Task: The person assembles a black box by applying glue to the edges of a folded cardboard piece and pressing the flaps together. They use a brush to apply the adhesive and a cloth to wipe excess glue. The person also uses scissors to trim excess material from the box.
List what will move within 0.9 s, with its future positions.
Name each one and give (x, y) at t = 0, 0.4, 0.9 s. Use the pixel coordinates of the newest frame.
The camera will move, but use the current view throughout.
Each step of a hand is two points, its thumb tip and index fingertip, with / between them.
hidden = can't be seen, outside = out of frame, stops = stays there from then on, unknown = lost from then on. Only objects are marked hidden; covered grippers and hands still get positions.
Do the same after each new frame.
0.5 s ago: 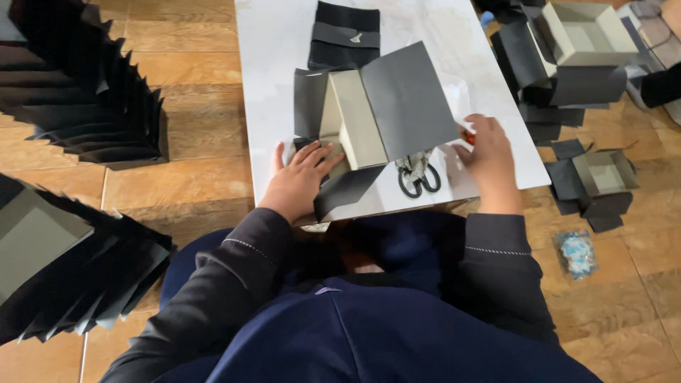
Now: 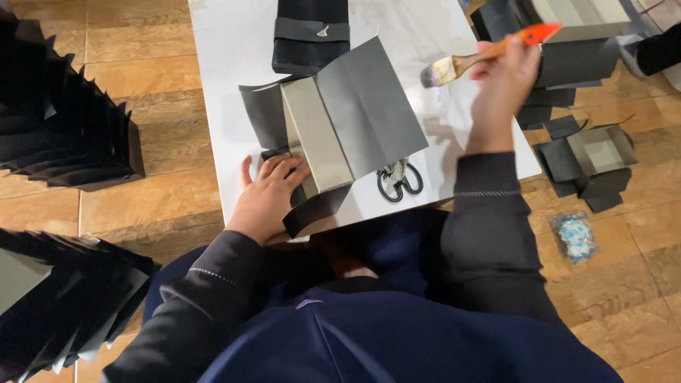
cardboard box with black paper flaps: (319, 133) (314, 142) (308, 146)
glue brush with orange-tipped handle: (490, 54) (465, 53) (460, 54)
left hand: (296, 196)/(309, 168) (314, 206)/(303, 179) (305, 207)/(298, 183)
right hand: (517, 39)/(506, 35) (469, 45)/(476, 34) (464, 47)/(480, 28)

